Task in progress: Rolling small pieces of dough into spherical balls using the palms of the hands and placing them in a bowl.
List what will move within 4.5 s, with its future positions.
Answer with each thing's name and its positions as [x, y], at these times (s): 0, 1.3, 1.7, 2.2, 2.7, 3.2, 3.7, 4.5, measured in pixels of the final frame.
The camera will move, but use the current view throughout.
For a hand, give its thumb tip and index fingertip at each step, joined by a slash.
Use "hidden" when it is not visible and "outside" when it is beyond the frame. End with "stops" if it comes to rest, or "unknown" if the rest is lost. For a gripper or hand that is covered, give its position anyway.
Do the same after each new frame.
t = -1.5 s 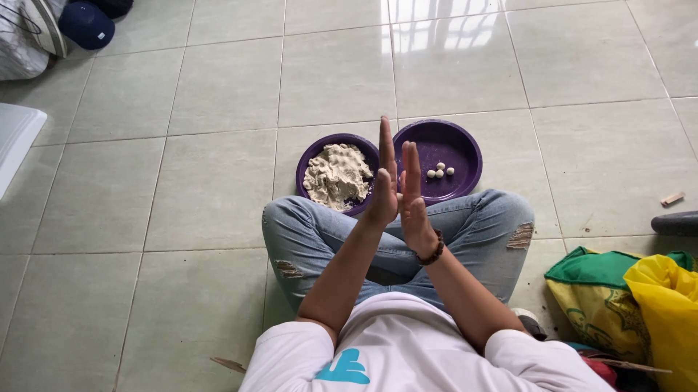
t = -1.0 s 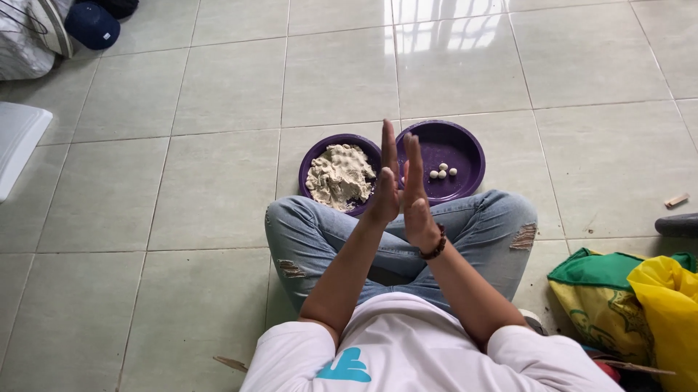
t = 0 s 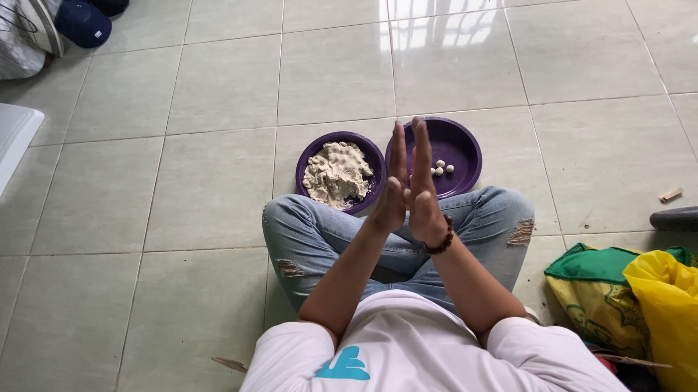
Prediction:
left hand: [393, 183]/[406, 129] [390, 183]/[391, 128] [389, 189]/[383, 125] [392, 178]/[384, 123] [396, 178]/[389, 123] [397, 181]/[399, 126] [403, 185]/[399, 133] [387, 177]/[400, 143]
right hand: [441, 174]/[437, 105] [437, 198]/[425, 134] [444, 168]/[437, 107] [433, 193]/[425, 127] [434, 199]/[428, 135] [438, 194]/[432, 133] unknown

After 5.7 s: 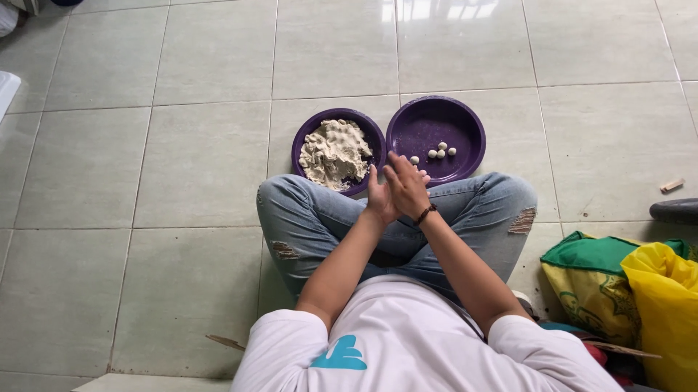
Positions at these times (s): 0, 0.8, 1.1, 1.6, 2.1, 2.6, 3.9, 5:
small piece of dough: hidden hidden hidden hidden hidden [338, 132] [330, 117] [366, 130]
left hand: [368, 160]/[414, 161] [368, 138]/[361, 128] [349, 152]/[347, 143] [348, 145]/[349, 149] [343, 141]/[345, 144] [335, 133]/[338, 129] [333, 113]/[329, 111] [352, 129]/[354, 119]
right hand: [385, 170]/[390, 151] [418, 149]/[419, 140] [372, 156]/[366, 150] [354, 159]/[356, 153] [356, 156]/[358, 150] [355, 148]/[354, 146] [357, 137]/[362, 137] [367, 133]/[364, 126]

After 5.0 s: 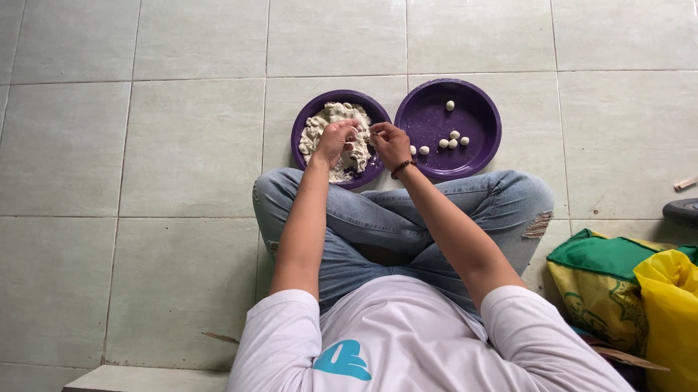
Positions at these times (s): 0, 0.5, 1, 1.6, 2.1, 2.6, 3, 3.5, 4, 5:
small piece of dough: [372, 133] [366, 139] [393, 151] [378, 162] [353, 169] hidden hidden hidden hidden [401, 155]
left hand: [357, 131]/[359, 121] [368, 139]/[364, 142] [341, 151]/[341, 148] [353, 144]/[364, 148] [339, 142]/[353, 141] [325, 152]/[336, 127] [324, 176]/[330, 142] [349, 148]/[386, 127] [355, 156]/[394, 122] [398, 155]/[392, 118]
right hand: [373, 136]/[370, 128] [366, 143]/[366, 137] [390, 155]/[392, 146] [378, 166]/[382, 157] [350, 175]/[346, 165] [334, 168]/[347, 130] [336, 171]/[347, 128] [372, 146]/[382, 101] [402, 149]/[405, 99] unknown

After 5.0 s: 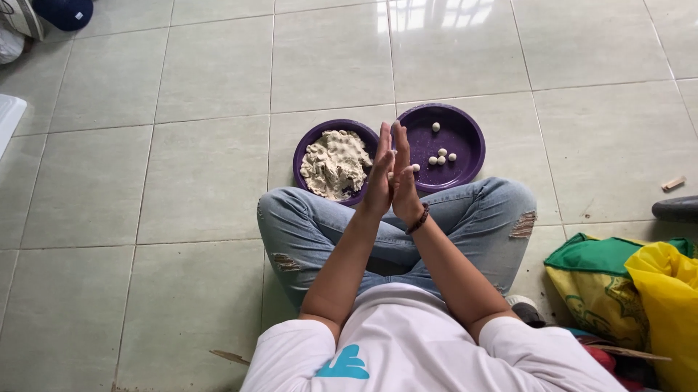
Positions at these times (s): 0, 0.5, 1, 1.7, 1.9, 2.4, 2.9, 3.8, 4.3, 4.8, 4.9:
small piece of dough: [393, 155] [393, 173] hidden hidden hidden hidden hidden hidden hidden [394, 190] hidden
left hand: [389, 152]/[383, 122] [397, 164]/[387, 117] [393, 171]/[385, 120] [392, 149]/[402, 124] [373, 150]/[389, 118] [362, 153]/[380, 120] [382, 167]/[403, 133] [375, 176]/[397, 129] [374, 178]/[396, 126] [361, 177]/[368, 117] [370, 173]/[376, 119]

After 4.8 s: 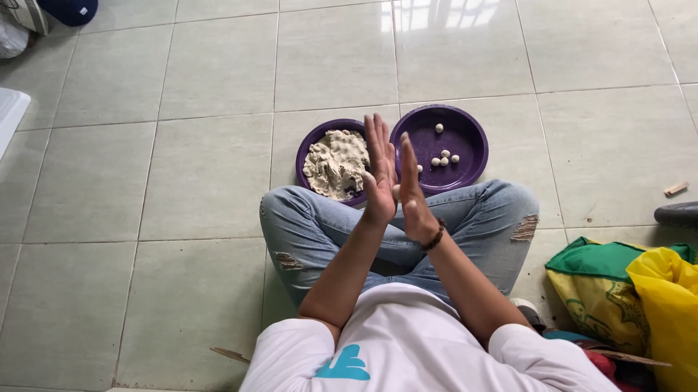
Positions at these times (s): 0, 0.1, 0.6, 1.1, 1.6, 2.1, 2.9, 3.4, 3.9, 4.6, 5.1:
small piece of dough: [396, 191] hidden hidden hidden hidden hidden hidden hidden [410, 191] hidden hidden
left hand: [363, 178]/[371, 117] [372, 173]/[378, 119] [393, 182]/[398, 130] [394, 192]/[410, 137] [390, 181]/[404, 143] [386, 178]/[406, 139] [378, 188]/[405, 134] [388, 194]/[409, 134] [381, 193]/[395, 126] [386, 200]/[403, 135] [368, 185]/[391, 133]

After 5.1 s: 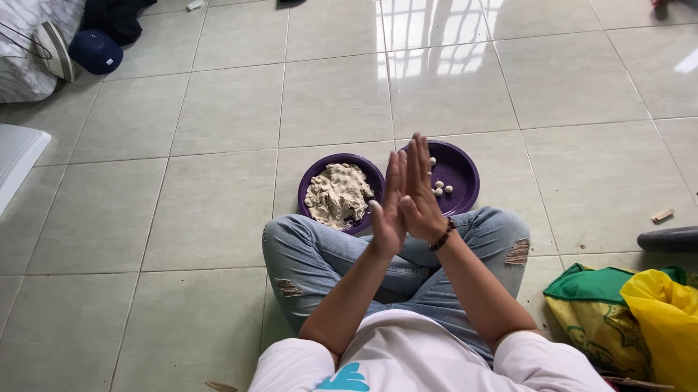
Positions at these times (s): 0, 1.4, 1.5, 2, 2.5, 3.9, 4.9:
small piece of dough: hidden hidden [403, 208] [408, 205] [414, 201] [419, 218] hidden
left hand: [368, 200]/[390, 153] [377, 201]/[401, 150] [373, 196]/[393, 147] [388, 193]/[396, 151] [387, 209]/[404, 149] [394, 221]/[413, 165] [397, 186]/[414, 147]
right hand: [403, 220]/[404, 156] [422, 186]/[424, 143] [417, 193]/[419, 151] [412, 225]/[407, 174] [433, 213]/[422, 148] [431, 217]/[435, 153] [416, 200]/[421, 147]

